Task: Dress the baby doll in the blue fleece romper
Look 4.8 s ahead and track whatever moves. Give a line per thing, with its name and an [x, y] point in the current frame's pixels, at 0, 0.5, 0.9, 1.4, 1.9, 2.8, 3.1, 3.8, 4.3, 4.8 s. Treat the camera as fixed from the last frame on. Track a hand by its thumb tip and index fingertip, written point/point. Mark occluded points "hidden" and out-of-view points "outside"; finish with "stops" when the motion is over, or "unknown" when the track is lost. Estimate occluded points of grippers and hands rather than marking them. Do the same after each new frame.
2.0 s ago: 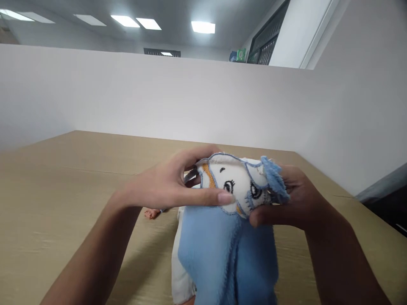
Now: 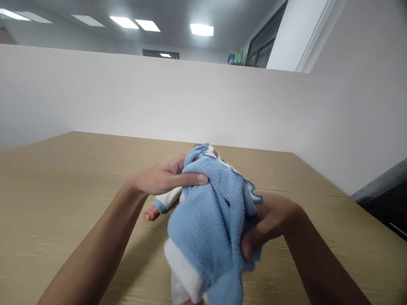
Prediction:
blue fleece romper: [215, 216] [228, 210] [232, 198] [216, 287] [205, 271] [198, 294] [202, 286] [203, 269] [206, 276] [211, 281]
left hand: [208, 184]/[215, 181] [190, 232]/[188, 212] [203, 218]/[215, 197] [199, 282]/[201, 251] [191, 258]/[194, 251] outside/[185, 304] [176, 289]/[173, 257] [168, 264]/[177, 235] [208, 247]/[208, 228] [203, 295]/[227, 258]
right hand: [247, 263]/[220, 231] [264, 271]/[226, 242] unknown

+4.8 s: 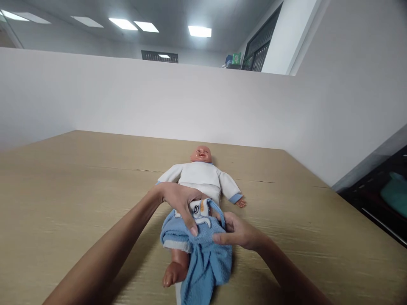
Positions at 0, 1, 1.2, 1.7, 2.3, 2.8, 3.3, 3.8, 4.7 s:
blue fleece romper: [200, 242] [208, 240] [211, 236] [211, 234] [210, 224] [212, 226] [215, 236] [217, 264] [217, 253]
left hand: [192, 244]/[214, 226] [199, 230]/[216, 223] [200, 234]/[211, 231] [206, 221]/[213, 219] [202, 219]/[218, 206] [209, 233]/[226, 216] [196, 263]/[212, 245] [216, 258]/[219, 231] [208, 259]/[215, 225]
right hand: [214, 238]/[205, 229] [218, 246]/[210, 236] [221, 230]/[214, 222] [241, 252]/[212, 232] [237, 225]/[216, 218] [223, 212]/[219, 202] [222, 246]/[232, 227] [231, 273]/[239, 258] [227, 264]/[234, 234]

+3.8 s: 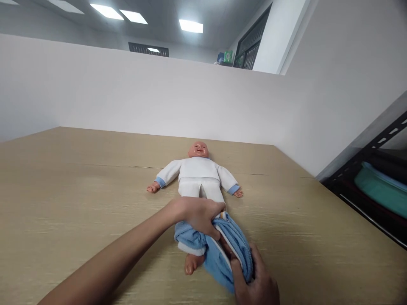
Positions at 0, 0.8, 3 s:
blue fleece romper: [219, 250] [219, 239] [195, 211]
left hand: [220, 243]/[220, 220] [212, 244]/[216, 214] [184, 175]/[182, 182]
right hand: [232, 257]/[238, 244] [229, 248]/[233, 222] [217, 176]/[218, 177]

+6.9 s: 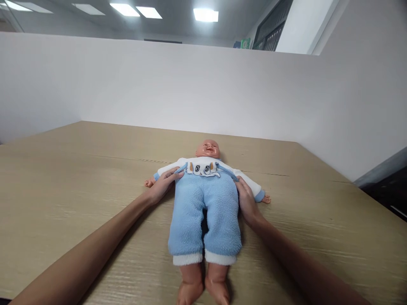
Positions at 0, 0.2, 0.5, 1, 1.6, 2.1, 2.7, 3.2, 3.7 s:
left hand: [185, 173]/[190, 171] [185, 172]/[187, 175] [187, 174]/[191, 173] [188, 174]/[186, 176] [185, 176]/[185, 180] [185, 171]/[189, 173] [183, 167]/[188, 169] [182, 166]/[187, 165] [186, 174]/[185, 177]
right hand: [233, 181]/[230, 181] [233, 181]/[231, 184] [234, 182]/[231, 186] [233, 181]/[233, 187] [231, 184]/[232, 193] [232, 180]/[226, 175] [234, 177]/[231, 172] [234, 179]/[232, 174] [232, 180]/[229, 175]

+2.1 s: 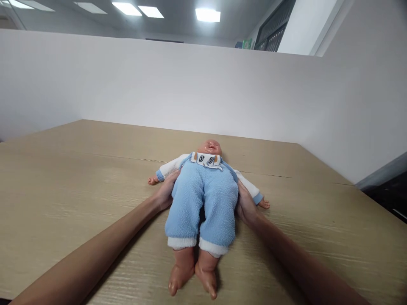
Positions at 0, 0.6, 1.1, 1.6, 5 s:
left hand: [186, 170]/[189, 172] [183, 166]/[189, 168] [182, 165]/[187, 164] [186, 173]/[185, 176] [184, 169]/[188, 168]

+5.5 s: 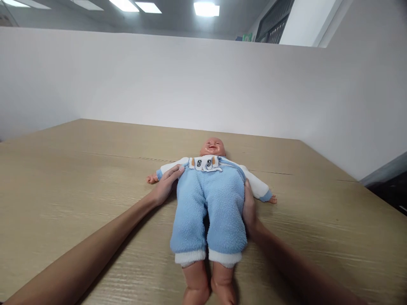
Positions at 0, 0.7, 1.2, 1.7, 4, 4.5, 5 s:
left hand: [185, 169]/[189, 170] [185, 166]/[186, 172] [179, 162]/[182, 165] [177, 164]/[180, 163] unknown
right hand: [240, 183]/[238, 178] [237, 177]/[237, 181] [234, 162]/[233, 168] [177, 163]/[173, 161] [202, 157]/[198, 156] stops

